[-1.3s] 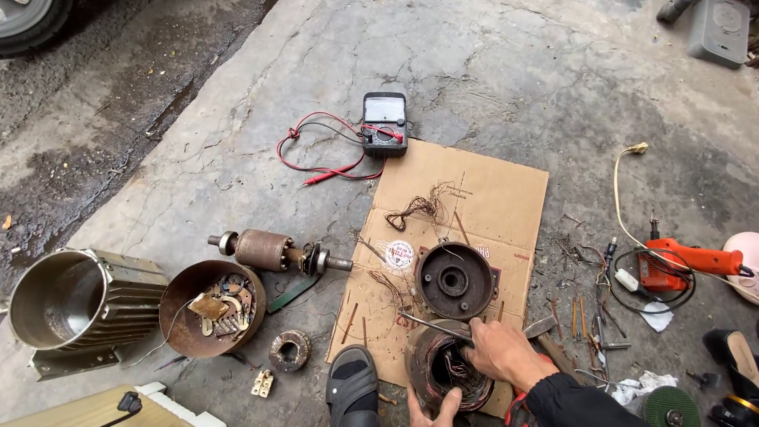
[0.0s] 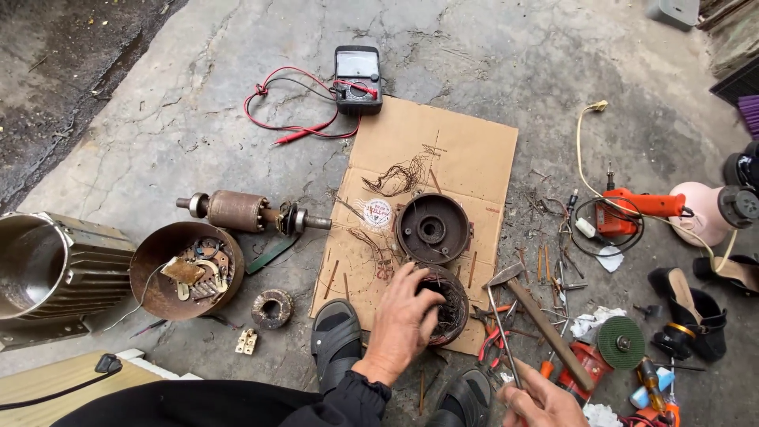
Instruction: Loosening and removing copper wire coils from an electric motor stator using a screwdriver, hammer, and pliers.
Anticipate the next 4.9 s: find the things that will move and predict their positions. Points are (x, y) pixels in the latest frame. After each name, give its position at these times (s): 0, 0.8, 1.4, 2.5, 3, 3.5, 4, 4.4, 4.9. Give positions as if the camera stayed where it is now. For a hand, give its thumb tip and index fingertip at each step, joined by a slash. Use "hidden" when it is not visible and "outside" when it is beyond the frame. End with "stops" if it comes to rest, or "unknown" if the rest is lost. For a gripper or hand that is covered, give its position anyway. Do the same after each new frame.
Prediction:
long screwdriver with red handle: (512, 362) (479, 356) (520, 335) (460, 299) (488, 320) (490, 316) (481, 311) (481, 308) (490, 310)
small tangle of copper wire: hidden hidden hidden (426, 338) (379, 201) stops
left hand: (432, 309)/(436, 300) (439, 321)/(436, 318) (416, 327)/(412, 306) (442, 333)/(438, 311) (393, 335)/(388, 358) (447, 325)/(450, 315) (445, 335)/(446, 322) (445, 344)/(444, 328) (441, 333)/(443, 312)
right hand: (513, 394)/(508, 362) (503, 396)/(488, 358) (495, 333)/(492, 335) (463, 331)/(445, 320) (476, 345)/(476, 336) (469, 331)/(473, 336) (462, 328)/(468, 335) (461, 328)/(468, 330) (471, 332)/(477, 332)

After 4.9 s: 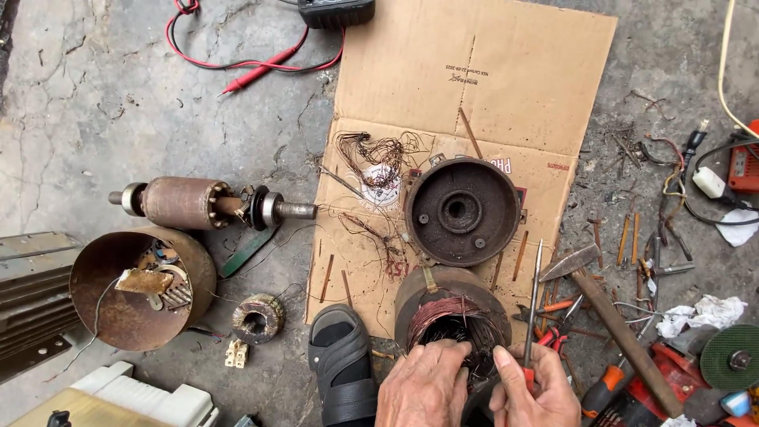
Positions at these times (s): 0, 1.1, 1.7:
long screwdriver with red handle: (531, 327) (529, 326) (513, 327)
left hand: (459, 374)/(465, 350) (454, 373)/(453, 375) (445, 347)/(445, 343)
right hand: (501, 357)/(510, 352) (503, 357)/(510, 349) (489, 357)/(491, 353)

